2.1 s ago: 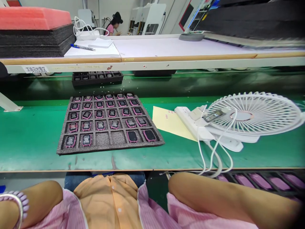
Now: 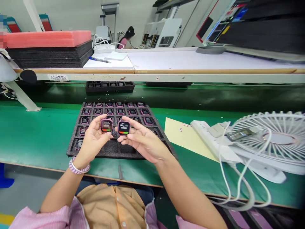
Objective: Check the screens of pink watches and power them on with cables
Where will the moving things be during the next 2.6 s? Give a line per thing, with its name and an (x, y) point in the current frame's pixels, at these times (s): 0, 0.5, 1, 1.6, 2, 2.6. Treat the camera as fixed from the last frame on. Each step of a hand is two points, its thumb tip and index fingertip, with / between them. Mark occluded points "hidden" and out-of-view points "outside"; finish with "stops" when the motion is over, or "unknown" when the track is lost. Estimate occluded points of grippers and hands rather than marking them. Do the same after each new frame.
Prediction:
pink smartwatch: (106, 125) (110, 129) (112, 124) (120, 81) (118, 80) (117, 79)
pink smartwatch: (124, 127) (124, 128) (126, 123) (143, 85) (139, 85) (140, 85)
left hand: (114, 132)/(107, 115) (111, 130)/(110, 117) (113, 127)/(112, 113) (122, 87)/(120, 68) (125, 87)/(118, 66) (131, 85)/(117, 67)
right hand: (124, 135)/(120, 117) (122, 132)/(120, 120) (123, 129)/(122, 116) (152, 71)/(139, 75) (138, 90)/(138, 76) (134, 90)/(136, 74)

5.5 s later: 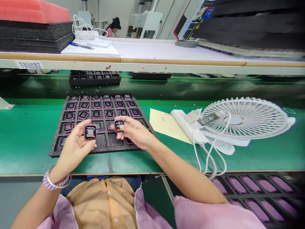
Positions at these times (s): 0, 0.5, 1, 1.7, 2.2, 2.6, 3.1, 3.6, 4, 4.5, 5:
pink smartwatch: (91, 132) (96, 140) stops
pink smartwatch: (119, 126) (114, 139) (118, 140) stops
pink smartwatch: (129, 141) (129, 141) (129, 141) (134, 140) (122, 127) (96, 105) (91, 113) (92, 114) (93, 114) (91, 114) (95, 118)
pink smartwatch: (146, 136) (146, 136) (149, 135) (150, 134) (155, 117) (112, 103) (105, 108) (107, 109) (108, 110) (109, 99) (108, 116)
left hand: (95, 139)/(89, 121) (97, 143)/(97, 129) (127, 156)/(133, 147) (133, 140)/(132, 133) (128, 123)/(122, 121) (103, 107)/(100, 100) (95, 116)/(93, 106) (97, 116)/(96, 107) (98, 117)/(97, 107) (95, 115)/(94, 105) (100, 121)/(99, 111)
right hand: (117, 127)/(116, 120) (114, 145)/(109, 132) (144, 127)/(155, 135) (146, 137)/(146, 135) (155, 114)/(152, 112) (115, 104)/(111, 97) (109, 110)/(104, 104) (109, 111)/(105, 105) (109, 112)/(106, 106) (112, 96)/(111, 92) (112, 117)/(107, 111)

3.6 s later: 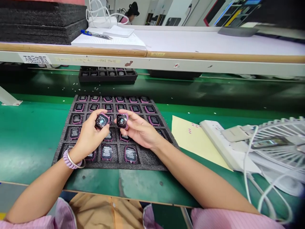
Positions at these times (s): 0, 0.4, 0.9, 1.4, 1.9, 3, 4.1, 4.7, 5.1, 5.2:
pink smartwatch: (102, 122) (103, 121) (100, 121) (105, 126) stops
pink smartwatch: (122, 121) (123, 120) (126, 106) (124, 129) (125, 130) (125, 132) (125, 132) (126, 133) stops
left hand: (107, 125)/(106, 112) (108, 126)/(107, 113) (105, 124)/(104, 110) (110, 131)/(110, 118) (111, 130)/(109, 118) (111, 132)/(112, 120) (111, 131)/(111, 120) stops
right hand: (125, 122)/(119, 112) (123, 120)/(120, 112) (128, 101)/(127, 95) (128, 131)/(120, 120) (129, 133)/(121, 121) (129, 135)/(122, 124) (130, 136)/(123, 124) stops

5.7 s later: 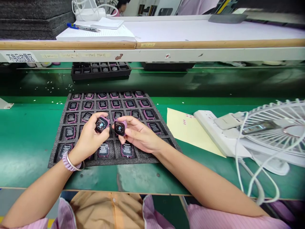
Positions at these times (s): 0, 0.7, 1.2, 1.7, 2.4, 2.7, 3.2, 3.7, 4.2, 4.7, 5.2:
pink smartwatch: (102, 125) (102, 125) (104, 122) (107, 124) (108, 126) (109, 126) (111, 128) (111, 128) (110, 127) stops
pink smartwatch: (120, 128) (120, 128) (120, 124) (122, 123) (123, 124) (123, 124) (124, 125) stops
left hand: (107, 128)/(107, 115) (107, 128)/(107, 116) (110, 125)/(105, 112) (108, 125)/(107, 116) (112, 128)/(108, 119) (111, 130)/(108, 119) (111, 125)/(110, 120) (112, 129)/(111, 121) (111, 131)/(110, 121) stops
right hand: (125, 131)/(118, 121) (125, 131)/(118, 121) (123, 126)/(116, 115) (122, 129)/(118, 116) (121, 127)/(118, 117) (122, 131)/(119, 118) (123, 124)/(120, 118) (122, 129)/(120, 118) (124, 130)/(120, 118) (121, 132)/(121, 117) (123, 126)/(121, 118)

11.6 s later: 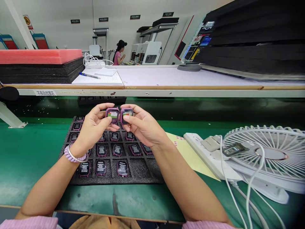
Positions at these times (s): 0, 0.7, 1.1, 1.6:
pink smartwatch: (113, 115) (112, 114) (104, 107) (100, 105)
pink smartwatch: (127, 116) (126, 115) (135, 110) (134, 109)
left hand: (114, 119)/(113, 106) (112, 119)/(113, 105) (104, 111)/(101, 95) (106, 112)/(99, 94)
right hand: (121, 117)/(121, 108) (122, 123)/(121, 107) (138, 102)/(132, 98) (130, 118)/(131, 99)

